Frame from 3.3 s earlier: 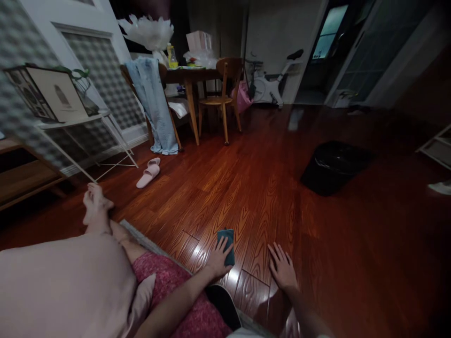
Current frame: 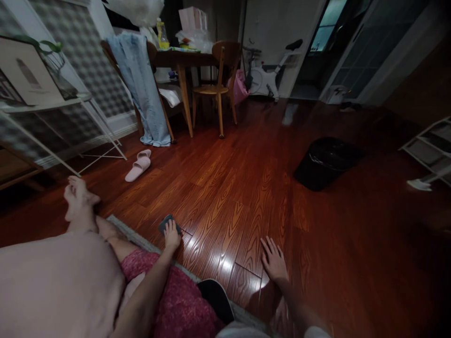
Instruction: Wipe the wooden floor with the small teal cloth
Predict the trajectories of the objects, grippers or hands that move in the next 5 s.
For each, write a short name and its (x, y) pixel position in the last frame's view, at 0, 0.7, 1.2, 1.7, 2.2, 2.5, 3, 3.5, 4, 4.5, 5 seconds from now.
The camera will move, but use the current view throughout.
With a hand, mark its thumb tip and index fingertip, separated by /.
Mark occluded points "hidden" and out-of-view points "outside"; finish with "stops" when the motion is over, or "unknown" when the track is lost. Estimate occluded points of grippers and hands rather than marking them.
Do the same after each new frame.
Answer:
small teal cloth: (169, 226) (208, 230) (228, 239) (194, 222) (230, 237) (204, 223) (207, 227) (204, 225) (205, 225) (198, 222) (196, 220)
left hand: (177, 234)/(174, 218) (209, 245)/(215, 226) (225, 261)/(236, 248) (191, 236)/(198, 222) (226, 252)/(236, 246) (204, 235)/(212, 227) (207, 238)/(215, 231) (205, 235)/(211, 228) (205, 235)/(212, 227) (198, 233)/(204, 223) (196, 235)/(204, 222)

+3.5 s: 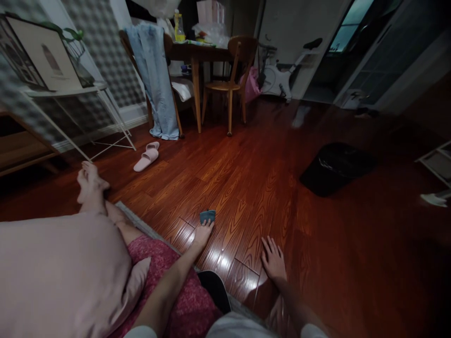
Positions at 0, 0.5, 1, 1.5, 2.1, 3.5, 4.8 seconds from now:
small teal cloth: (207, 220) (208, 220) (201, 216) (199, 214) (233, 233) (217, 222) (228, 190)
left hand: (207, 228)/(214, 223) (207, 229)/(215, 222) (200, 227)/(207, 218) (198, 228)/(206, 216) (226, 253)/(238, 241) (213, 240)/(224, 226) (233, 198)/(232, 189)

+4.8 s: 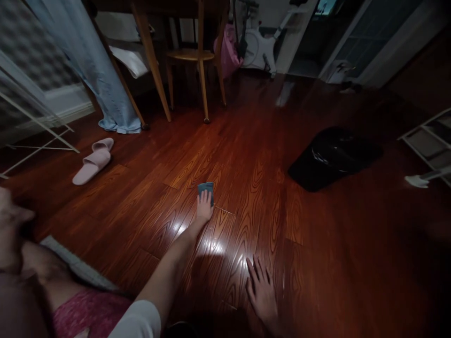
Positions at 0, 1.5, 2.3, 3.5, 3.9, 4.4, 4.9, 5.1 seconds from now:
small teal cloth: (205, 194) (153, 231) (170, 232) (175, 236) (183, 239) (209, 247) (166, 237) (208, 251)
left hand: (213, 204)/(210, 192) (162, 242)/(158, 229) (172, 248)/(175, 232) (175, 257)/(182, 235) (184, 263)/(190, 242) (201, 272)/(213, 255) (173, 255)/(174, 236) (201, 276)/(213, 257)
right hand: (250, 278)/(247, 259) (252, 269)/(249, 251) (253, 261)/(257, 244) stops

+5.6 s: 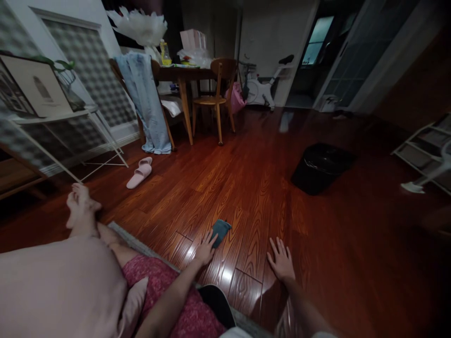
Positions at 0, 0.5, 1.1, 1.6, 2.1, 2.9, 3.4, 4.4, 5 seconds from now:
small teal cloth: (219, 233) (236, 248) (237, 250) (286, 277) (248, 263) (257, 258) (274, 270) (276, 256) (283, 277)
left hand: (212, 250)/(218, 234) (236, 272)/(238, 255) (212, 270)/(218, 252) stops
right hand: (268, 252)/(271, 238) (270, 252)/(271, 238) (234, 253)/(232, 240) (279, 275)/(281, 260) (237, 269)/(238, 252) (243, 263)/(247, 249) (264, 275)/(264, 259) (260, 256)/(268, 246) (271, 285)/(273, 267)

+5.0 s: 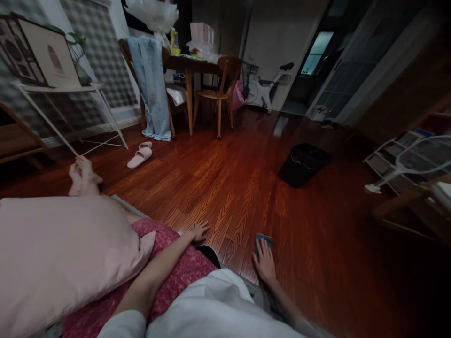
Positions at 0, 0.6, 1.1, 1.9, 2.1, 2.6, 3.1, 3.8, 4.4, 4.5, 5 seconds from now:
small teal cloth: (264, 247) (237, 235) (279, 243) (285, 250) (273, 239) (261, 249) (248, 234) (266, 237) (248, 253) (258, 246) (239, 240)
right hand: (254, 252)/(256, 240) (229, 244)/(228, 231) (266, 242)/(274, 236) (273, 248)/(282, 242) (260, 236)/(268, 230) (253, 255)/(253, 242) (238, 236)/(242, 226) (253, 236)/(261, 229) (244, 262)/(241, 247) (252, 252)/(251, 238) (233, 248)/(231, 235)

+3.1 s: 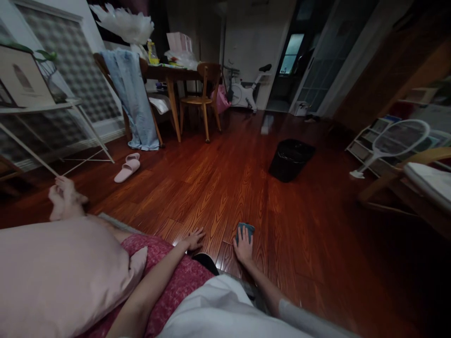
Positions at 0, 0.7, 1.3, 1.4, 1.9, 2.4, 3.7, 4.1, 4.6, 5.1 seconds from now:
small teal cloth: (245, 235) (263, 235) (247, 255) (256, 246) (236, 243) (263, 235) (249, 252) (262, 232) (253, 251) (248, 234)
right hand: (235, 238)/(239, 228) (250, 237)/(257, 228) (244, 265)/(239, 250) (250, 253)/(248, 239) (232, 252)/(228, 238) (252, 237)/(257, 229) (246, 263)/(242, 249) (251, 233)/(256, 225) (249, 263)/(245, 249) (239, 239)/(241, 228)

